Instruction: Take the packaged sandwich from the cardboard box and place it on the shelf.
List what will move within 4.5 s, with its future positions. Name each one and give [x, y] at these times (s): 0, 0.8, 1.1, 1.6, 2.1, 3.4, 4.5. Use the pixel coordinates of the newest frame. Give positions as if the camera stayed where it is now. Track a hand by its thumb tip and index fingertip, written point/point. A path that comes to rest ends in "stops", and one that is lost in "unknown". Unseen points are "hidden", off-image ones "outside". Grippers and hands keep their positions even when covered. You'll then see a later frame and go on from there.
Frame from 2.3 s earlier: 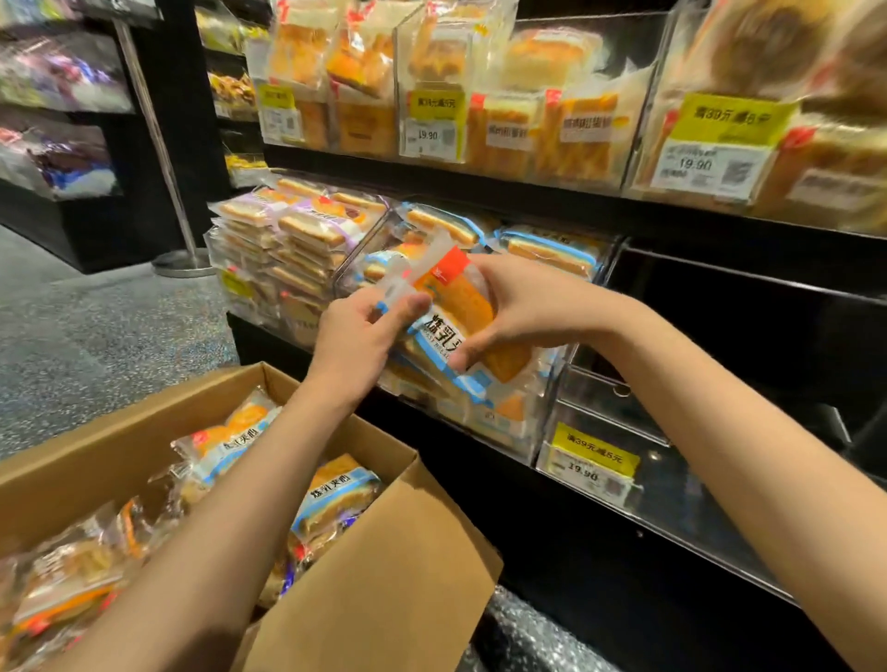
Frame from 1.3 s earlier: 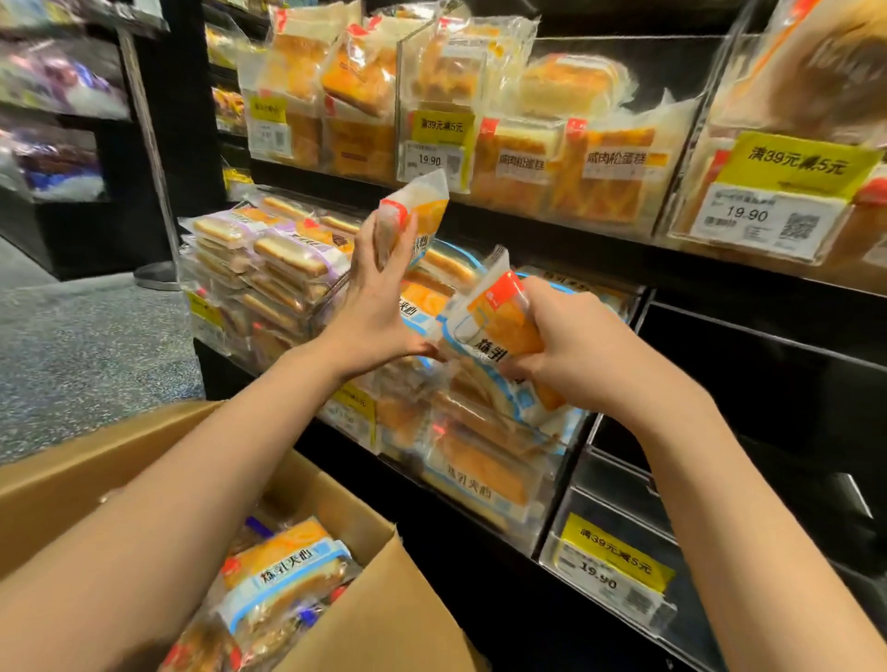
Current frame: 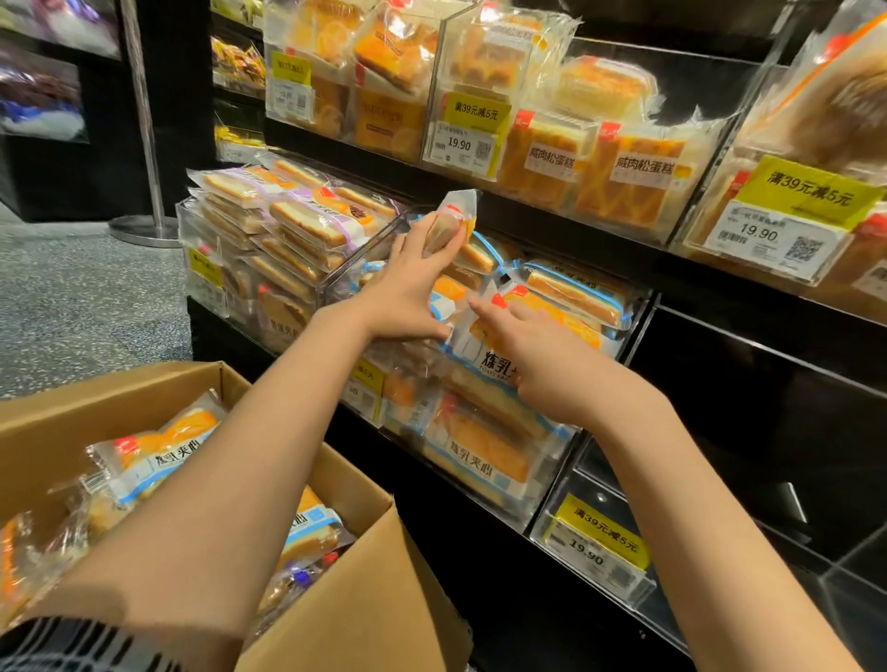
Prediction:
blue-label packaged sandwich: [506, 339] [490, 359] [487, 375] [492, 385] [507, 386] stops
blue-label packaged sandwich: [449, 226] [481, 258] [475, 277] [470, 278] [394, 236] [420, 279] [383, 309]
left hand: [458, 330]/[461, 225] [487, 309]/[497, 281] [473, 325]/[477, 319] [468, 336]/[470, 314] [351, 223]/[294, 136] [311, 243]/[328, 246] [334, 300]/[365, 265]
right hand: [523, 361]/[464, 282] [523, 358]/[509, 337] [516, 370]/[497, 335] [522, 376]/[509, 362] [469, 258]/[532, 201] [408, 249]/[432, 246] [393, 304]/[389, 294]

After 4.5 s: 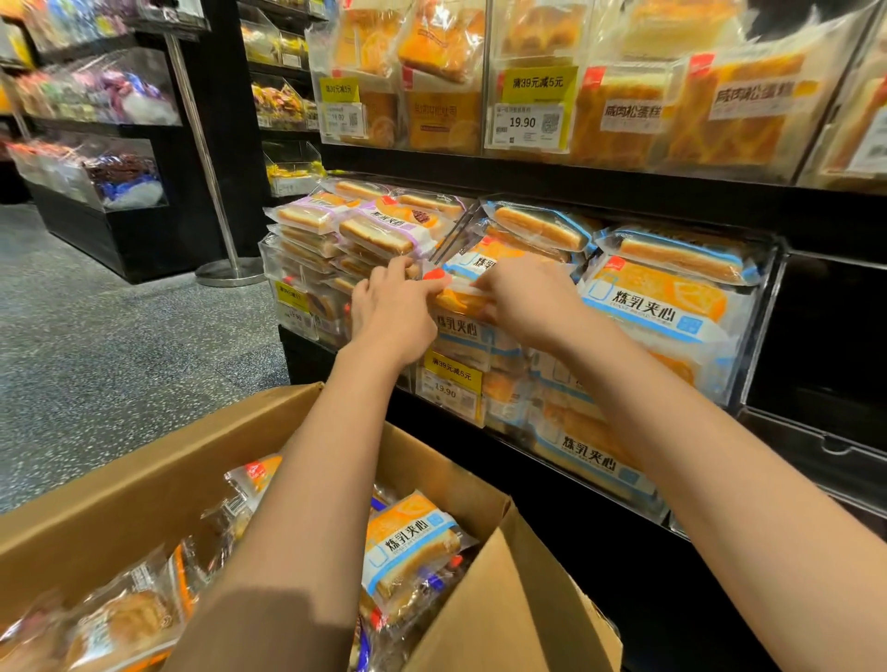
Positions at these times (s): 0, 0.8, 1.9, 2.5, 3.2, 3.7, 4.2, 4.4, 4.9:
blue-label packaged sandwich: [464, 308] [503, 306] [471, 306] stops
blue-label packaged sandwich: [407, 543] [407, 543] [407, 543] [403, 568] [212, 419] [189, 407] [181, 360] [218, 326] [401, 217]
blue-label packaged sandwich: [259, 478] [259, 478] [259, 478] [259, 478] [291, 469] [270, 479] [281, 431] [322, 393] [543, 240]
left hand: [422, 307]/[445, 267] [485, 327]/[481, 242] [307, 493]/[329, 478] [353, 554]/[351, 510] [182, 415]/[158, 415] [155, 408]/[137, 413] [137, 360]/[119, 371] [175, 337]/[164, 336] [352, 252]/[342, 208]
right hand: [482, 301]/[474, 292] [529, 268]/[561, 216] [410, 499]/[382, 486] [397, 567]/[389, 523] [311, 455]/[335, 442] [284, 478]/[319, 446] [291, 414]/[325, 399] [336, 368]/[367, 349] [567, 212]/[578, 181]

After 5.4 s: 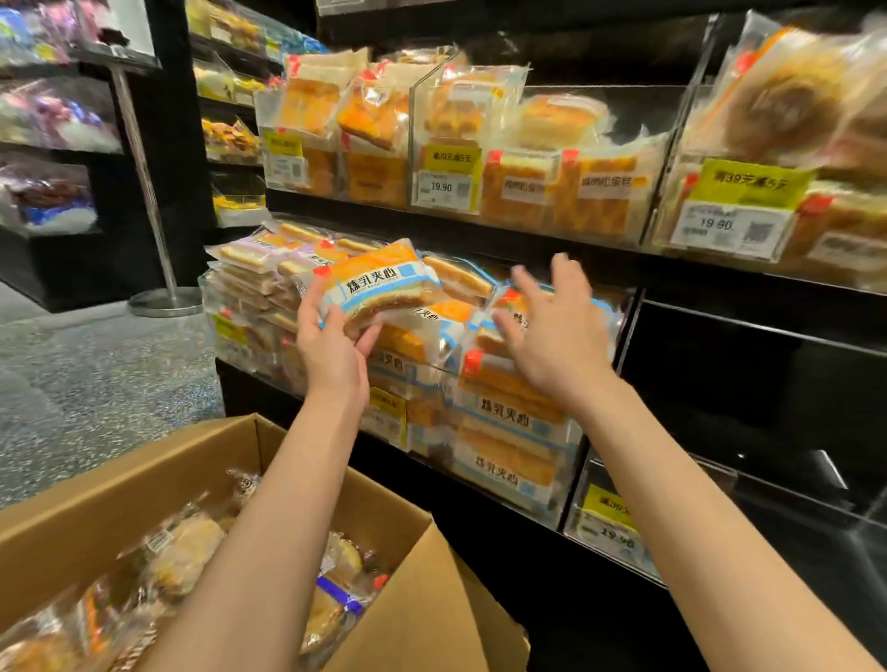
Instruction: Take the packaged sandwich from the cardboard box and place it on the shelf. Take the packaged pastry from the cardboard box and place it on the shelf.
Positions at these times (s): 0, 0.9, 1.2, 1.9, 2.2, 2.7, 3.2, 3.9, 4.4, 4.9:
blue-label packaged sandwich: [377, 284] [359, 315] [405, 268] [413, 294] [420, 297] stops
blue-label packaged sandwich: [534, 308] [555, 327] stops
round pastry in orange-striped wrapper: outside outside outside outside outside outside outside outside outside [196, 431]
round pastry in orange-striped wrapper: outside outside outside outside outside outside outside outside outside [189, 505]
left hand: [333, 307]/[319, 278] [324, 305]/[306, 275] [324, 316]/[325, 311] [342, 326]/[349, 323] [300, 414]/[319, 406] [7, 660]/[43, 631] [32, 669]/[35, 632] outside outside [199, 457]/[170, 406]
right hand: [497, 307]/[521, 266] [360, 356]/[344, 262] [399, 295]/[406, 245] [356, 335]/[383, 276] [283, 325]/[283, 331] [124, 620]/[147, 560] outside/[152, 633] outside outside [169, 558]/[190, 469]

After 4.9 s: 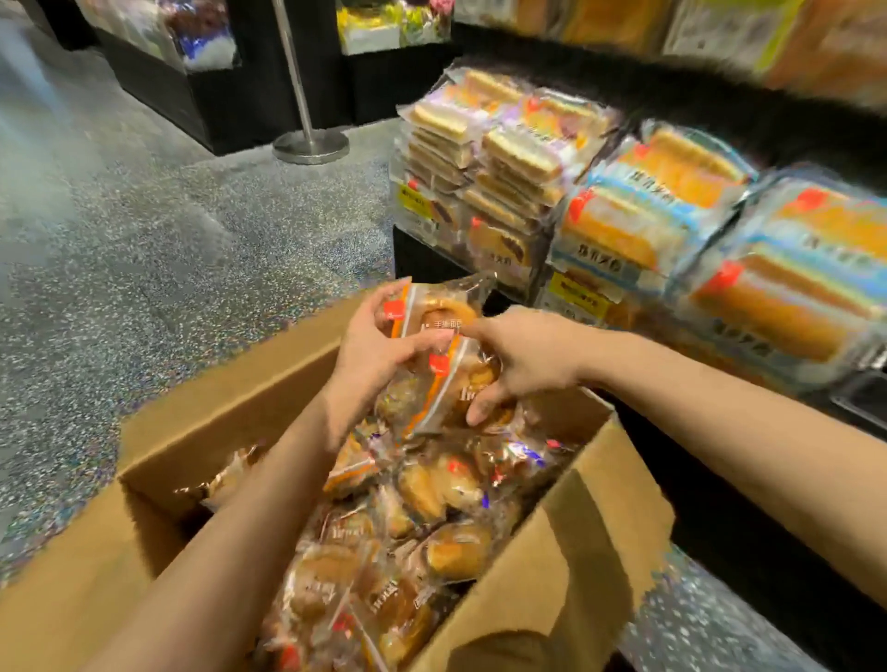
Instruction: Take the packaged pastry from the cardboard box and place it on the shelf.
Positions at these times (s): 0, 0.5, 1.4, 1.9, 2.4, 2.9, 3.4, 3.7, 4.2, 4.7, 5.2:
round pastry in orange-striped wrapper: [437, 316] [834, 231] outside outside outside outside outside stops
round pastry in orange-striped wrapper: [460, 385] outside [872, 363] outside hidden hidden hidden hidden hidden hidden hidden
left hand: [449, 341]/[413, 291] outside/[788, 224] outside outside outside outside [822, 408]/[876, 420] [616, 417]/[648, 421] [342, 559]/[329, 542] [264, 534]/[267, 504] [356, 459]/[363, 460]
right hand: [459, 425]/[445, 351] outside [883, 374]/outside outside outside outside outside [769, 357]/[746, 343] [465, 478]/[450, 477] [406, 516]/[396, 514] [382, 522]/[407, 421]

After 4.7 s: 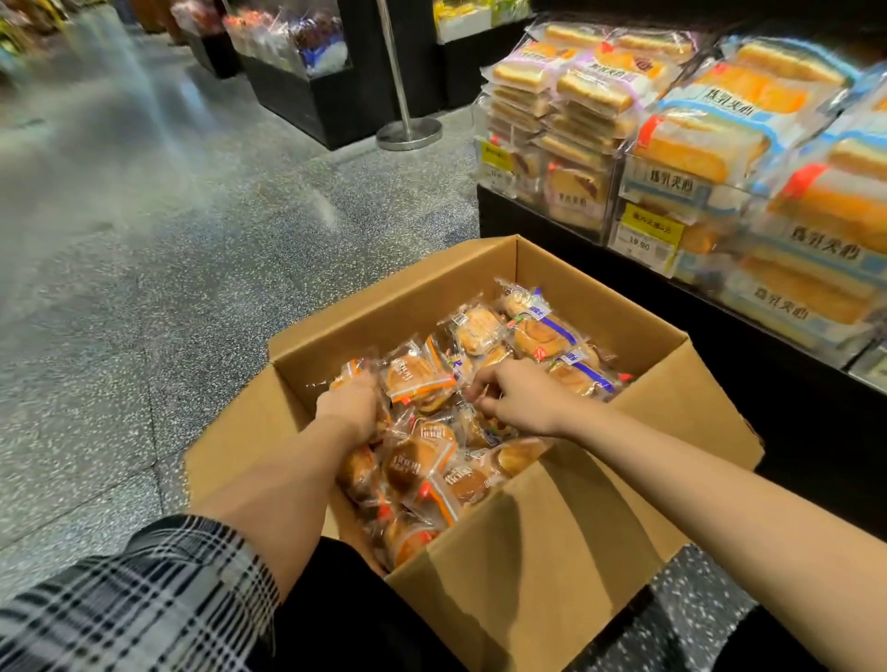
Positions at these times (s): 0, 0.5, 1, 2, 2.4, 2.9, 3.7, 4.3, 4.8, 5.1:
round pastry in orange-striped wrapper: hidden [441, 384] [497, 352] [552, 346] [613, 303] [886, 267] outside outside outside hidden
round pastry in orange-striped wrapper: [414, 378] hidden hidden [433, 359] [533, 314] [755, 318] outside outside outside outside
left hand: [367, 419]/[369, 400] [437, 350]/[442, 348] [423, 325]/[438, 334] [415, 368]/[412, 367] [529, 326]/[524, 294] [704, 212]/[704, 224] outside/[867, 271] outside outside outside
right hand: [476, 398]/[468, 399] [456, 398]/[481, 330] [475, 356]/[494, 351] [526, 344]/[549, 337] [606, 301]/[600, 292] outside/[821, 244] outside outside outside outside

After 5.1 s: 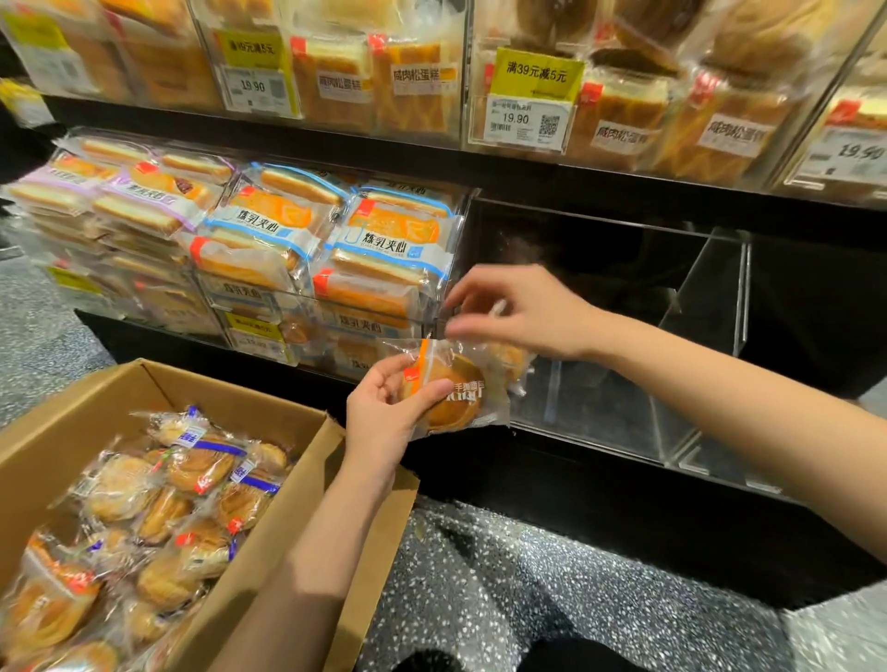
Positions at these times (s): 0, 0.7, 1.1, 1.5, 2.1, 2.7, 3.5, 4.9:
round pastry in orange-striped wrapper: [452, 388] [495, 314] [482, 347] [490, 343] [483, 347] [483, 347] hidden hidden
round pastry in orange-striped wrapper: outside outside outside outside outside outside outside [20, 582]
left hand: [450, 386]/[418, 356] [413, 382]/[413, 362] [417, 389]/[416, 368] [401, 392]/[402, 373] [378, 397]/[391, 386] [194, 543]/[210, 529] outside outside
right hand: [444, 328]/[444, 300] [497, 333]/[507, 299] [488, 347]/[481, 345] [492, 317]/[534, 313] [514, 272]/[509, 268] [233, 485]/[232, 496] [107, 612]/[97, 622] [64, 528]/[47, 472]

